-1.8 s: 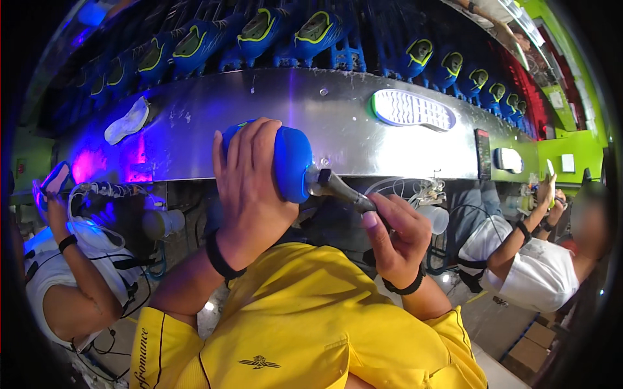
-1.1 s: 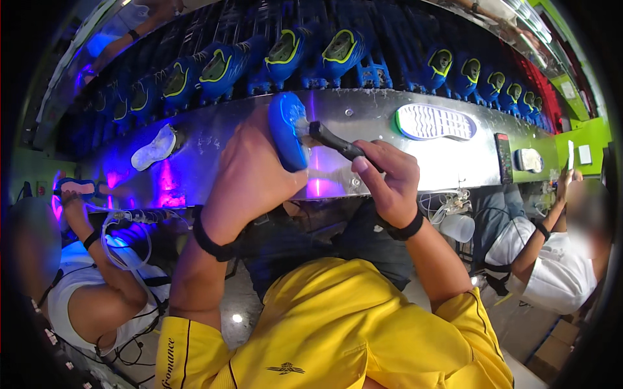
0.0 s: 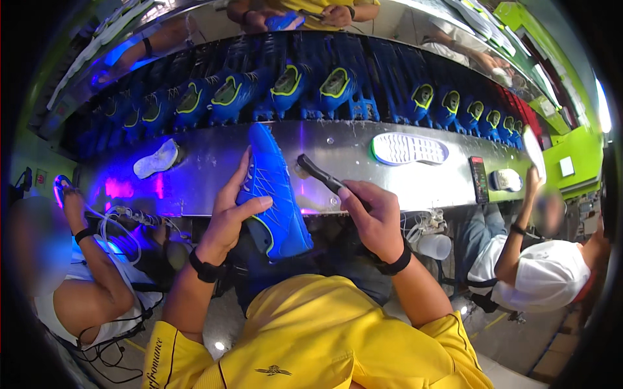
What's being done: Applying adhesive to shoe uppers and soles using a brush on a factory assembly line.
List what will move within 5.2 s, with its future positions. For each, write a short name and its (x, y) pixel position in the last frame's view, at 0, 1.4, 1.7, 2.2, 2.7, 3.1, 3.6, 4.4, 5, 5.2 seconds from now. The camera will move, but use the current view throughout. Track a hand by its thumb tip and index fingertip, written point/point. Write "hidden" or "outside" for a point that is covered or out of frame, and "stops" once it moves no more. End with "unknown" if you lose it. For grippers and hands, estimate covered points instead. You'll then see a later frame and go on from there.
black-handled glue brush: (326, 179) (357, 218) (368, 192) (380, 176) (381, 182) (389, 189) (423, 178) (446, 194) (441, 208) (432, 207)
blue shoe upper with lime trim: (273, 197) (280, 197) (297, 202) (302, 197) (304, 204) (308, 203) (371, 159) (378, 96) stops
blue shoe upper with lime trim: (335, 89) (335, 89) (335, 89) (335, 89) (335, 89) (335, 89) (335, 89) (318, 87) (295, 150) (296, 176)
left hand: (267, 198)/(252, 149) (263, 171)/(270, 151) (271, 175)/(284, 173) (288, 206)/(304, 204) (292, 208)/(321, 232) (296, 202)/(324, 227) (359, 135)/(369, 132) (335, 80)/(332, 70) (272, 161)/(287, 129) (274, 189)/(291, 154)
right hand: (340, 193)/(339, 185) (385, 230)/(384, 216) (402, 205)/(401, 185) (413, 186)/(409, 164) (404, 191)/(401, 173) (400, 200)/(399, 189) (436, 190)/(430, 189) (450, 211)/(444, 209) (444, 226)/(435, 221) (438, 225)/(428, 219)

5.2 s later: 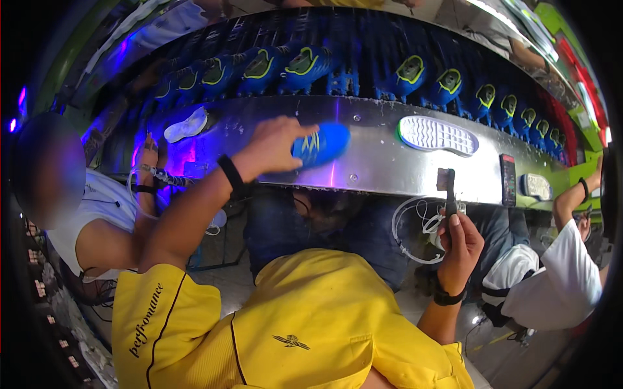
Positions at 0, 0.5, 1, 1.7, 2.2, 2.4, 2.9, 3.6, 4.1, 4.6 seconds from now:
black-handled glue brush: (450, 197) (415, 196) (356, 165) (309, 161) (303, 168) (300, 179) (295, 191) (304, 201) (314, 175) (291, 142)
blue shoe upper with lime trim: (311, 147) (282, 180) (262, 128) (260, 191) (260, 193) (259, 193) (260, 192) (268, 179) (281, 158) (262, 130)
left hand: (294, 161)/(313, 127) (274, 188)/(283, 159) (271, 166)/(265, 119) (266, 200)/(252, 176) (270, 204)/(252, 177) (270, 204)/(251, 176) (269, 200)/(252, 173) (279, 189)/(265, 154) (281, 166)/(272, 129) (271, 154)/(268, 128)
right hand: (453, 218)/(445, 210) (420, 217)/(414, 209) (365, 184)/(366, 183) (317, 171)/(321, 176) (311, 177)/(313, 179) (309, 189)/(307, 193) (305, 202)/(304, 202) (313, 217)/(312, 207) (332, 190)/(332, 173) (304, 153)/(303, 141)

